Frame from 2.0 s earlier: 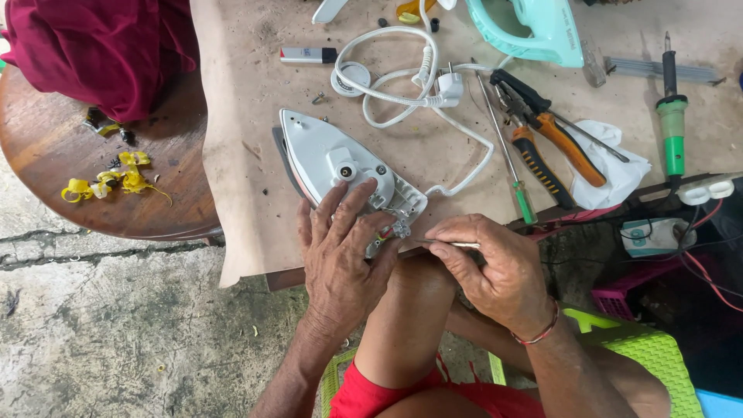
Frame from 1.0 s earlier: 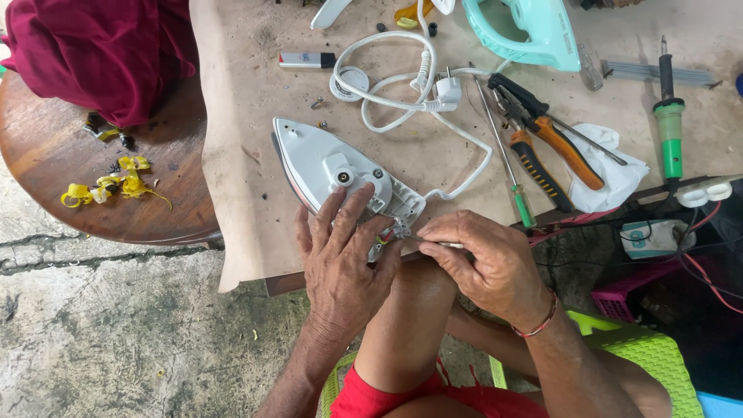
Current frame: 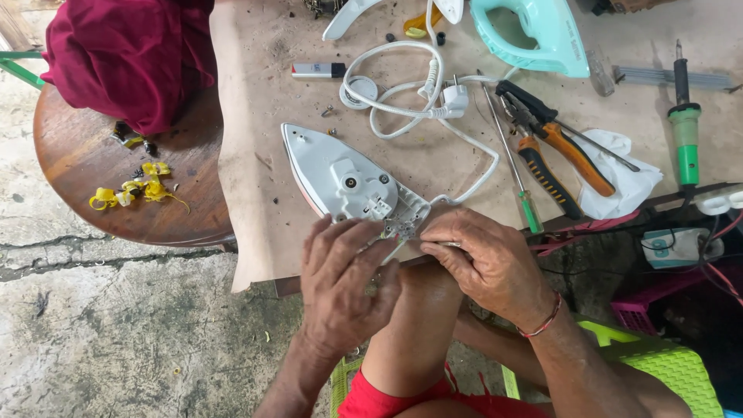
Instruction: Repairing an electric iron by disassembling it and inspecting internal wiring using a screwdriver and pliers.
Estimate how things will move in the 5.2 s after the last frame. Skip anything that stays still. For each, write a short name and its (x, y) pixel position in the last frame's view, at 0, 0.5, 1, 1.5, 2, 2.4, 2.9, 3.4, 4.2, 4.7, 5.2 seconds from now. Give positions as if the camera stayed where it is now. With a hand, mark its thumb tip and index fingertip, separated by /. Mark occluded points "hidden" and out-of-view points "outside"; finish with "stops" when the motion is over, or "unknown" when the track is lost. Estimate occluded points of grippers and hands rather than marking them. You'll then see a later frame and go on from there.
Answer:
orange and black pliers: (543, 142) (543, 142) (545, 142) (545, 138) (607, 98) (480, 251) (473, 263) (462, 266) (458, 266) (464, 270) (454, 269)
small thin metal screwdriver: (439, 243) (442, 242) (441, 250) (438, 249) (438, 253) (441, 250) hidden hidden hidden hidden (463, 266)
left hand: (395, 255)/(391, 239) (422, 238)/(421, 225) (408, 238)/(422, 235) (410, 238)/(421, 236) (412, 241)/(419, 238) (408, 239)/(421, 234) (412, 240)/(417, 242) (410, 239)/(407, 254) (409, 272)/(386, 203) (402, 244)/(402, 235) (403, 240)/(395, 232)
right hand: (425, 246)/(423, 238) (429, 244)/(421, 237) (542, 173)/(566, 136) (535, 169)/(573, 120) (614, 146)/(566, 109) (473, 287)/(490, 217) (462, 277)/(506, 223) (462, 285)/(483, 231) (454, 298)/(475, 235) (455, 302)/(472, 244) (447, 302)/(466, 242)

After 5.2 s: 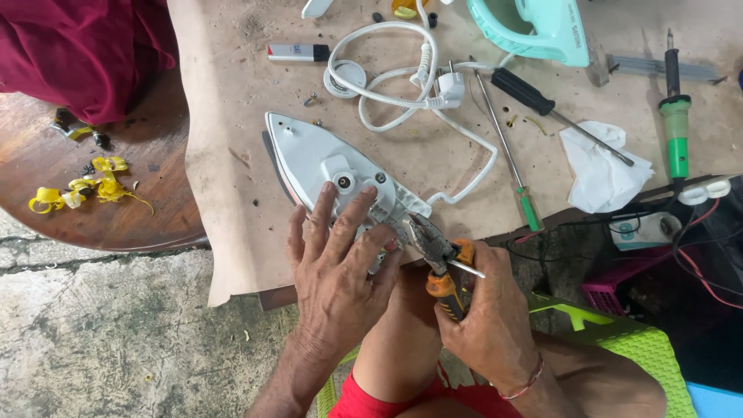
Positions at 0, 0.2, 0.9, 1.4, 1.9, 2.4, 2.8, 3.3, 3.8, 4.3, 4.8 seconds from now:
white disassembled electric iron: (339, 181) (339, 179) (339, 177) (342, 176) (341, 177) (342, 176) (342, 175) (338, 175) (339, 172) (339, 169) (341, 166)
orange and black pliers: (449, 269) (447, 265) (449, 263) (473, 269) stops
left hand: (396, 242)/(388, 233) (406, 241)/(387, 241) (403, 236)/(412, 238) (409, 237)/(411, 247) (405, 239)/(405, 252) (405, 238)/(406, 250) (408, 240)/(400, 237) (403, 248)/(375, 210) (395, 241)/(387, 227) (388, 239)/(384, 237) (386, 235)/(384, 237)
right hand: (441, 303)/(462, 239) (438, 301)/(453, 239) (437, 289)/(473, 225) (466, 284)/(503, 225) (469, 286)/(492, 225) (455, 293)/(471, 241) (468, 288)/(473, 238) (462, 294)/(479, 239) (462, 298)/(482, 247) (487, 293)/(479, 243) (496, 271)/(478, 236)

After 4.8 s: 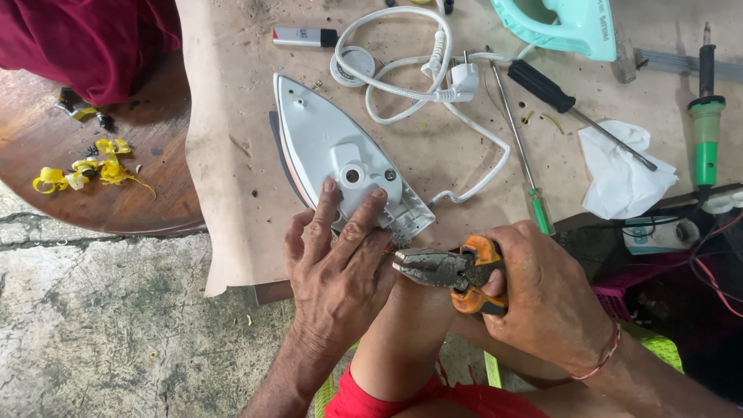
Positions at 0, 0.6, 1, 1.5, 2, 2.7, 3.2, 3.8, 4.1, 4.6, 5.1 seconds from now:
orange and black pliers: (474, 275) (477, 273) (475, 268) (475, 270) (466, 258) (519, 246) (498, 273) (487, 274) (472, 270) (466, 254) (469, 252)
small thin metal screwdriver: hidden (420, 252) (421, 252) (421, 252) (424, 258) (456, 255) (433, 250) (433, 248) hidden hidden hidden
left hand: (387, 237)/(385, 239) (383, 237)/(386, 240) (395, 240)/(391, 238) (405, 242)/(396, 232) (401, 239)/(394, 239) (398, 239)/(390, 233) (399, 240)/(388, 240) (393, 235)/(384, 242) (394, 238)/(385, 242) (401, 236)/(390, 231) (401, 239)/(387, 239)
right hand: (502, 278)/(484, 241) (503, 269)/(483, 238) (506, 274)/(489, 238) (507, 262)/(487, 229) (455, 187)/(443, 209) (502, 222)/(508, 205) (487, 293)/(500, 240) (476, 301)/(493, 241) (462, 299)/(489, 241) (460, 299)/(488, 241) (471, 299)/(485, 240)

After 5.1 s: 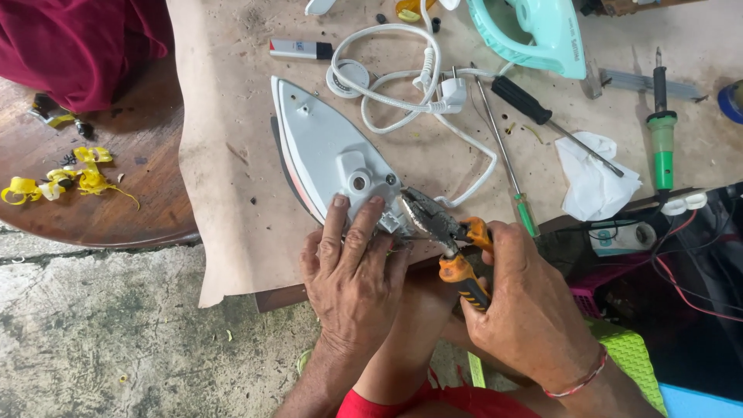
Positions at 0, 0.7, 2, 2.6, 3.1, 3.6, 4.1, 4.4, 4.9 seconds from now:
orange and black pliers: (464, 252) (467, 253) (503, 250) (486, 249) (483, 257) (470, 253) (461, 242) (464, 237) (463, 246)
left hand: (402, 240)/(389, 240) (396, 241)/(391, 255) (400, 243)/(388, 237) (398, 243)/(388, 235) (397, 243)/(389, 237) (397, 240)/(388, 242) (385, 245)/(384, 255) (394, 246)/(390, 243) (371, 262)/(394, 241)
right hand: (467, 296)/(480, 240) (506, 266)/(478, 224) (498, 278)/(505, 211) (489, 266)/(485, 219) (493, 264)/(485, 223) (497, 265)/(479, 214) (497, 247)/(465, 200) (485, 264)/(466, 207) (503, 242)/(467, 211)

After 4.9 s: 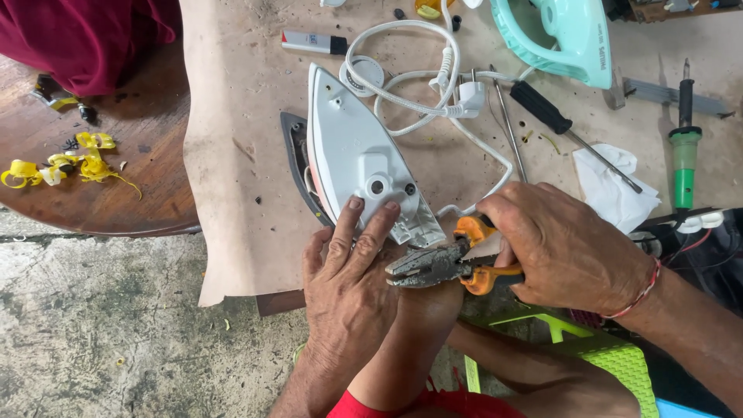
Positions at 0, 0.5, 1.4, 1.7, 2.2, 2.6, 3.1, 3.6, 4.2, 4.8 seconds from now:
orange and black pliers: (475, 257) (479, 271) (475, 251) (476, 251) (483, 258) (459, 265) (454, 279) (452, 287) stops
left hand: (380, 269)/(404, 249) (388, 257)/(404, 251) (404, 252)/(410, 252) (411, 255)/(410, 257) (393, 261)/(389, 249) (353, 262)/(352, 261) (384, 262)/(370, 252) (383, 264)/(366, 271) (382, 262)/(369, 263) (373, 269)/(370, 263)
right hand: (516, 254)/(482, 221) (512, 259)/(488, 233) (479, 209)/(453, 194) (476, 210)/(448, 195) (516, 259)/(484, 218) (460, 285)/(472, 232) (446, 299)/(466, 244) (440, 319)/(470, 255) (446, 324)/(471, 256) (486, 293)/(461, 248)

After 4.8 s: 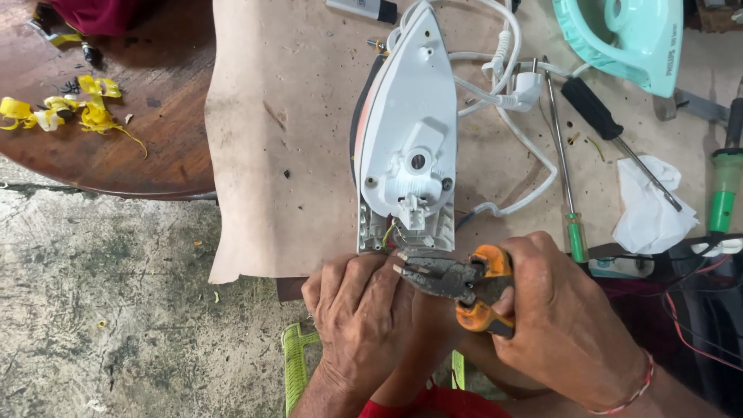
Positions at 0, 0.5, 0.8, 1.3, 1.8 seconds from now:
orange and black pliers: (482, 288) (490, 274) (481, 265) (464, 241) (444, 252)
small thin metal screwdriver: hidden (426, 256) (437, 266) hidden hidden
left hand: (406, 261)/(403, 254) (411, 269)/(405, 250) (410, 258)/(406, 248) (407, 264)/(407, 255) (393, 271)/(395, 276)
right hand: (518, 297)/(500, 248) (518, 264)/(501, 228) (489, 189)/(467, 206) (412, 156)/(397, 193) (394, 152)/(353, 195)

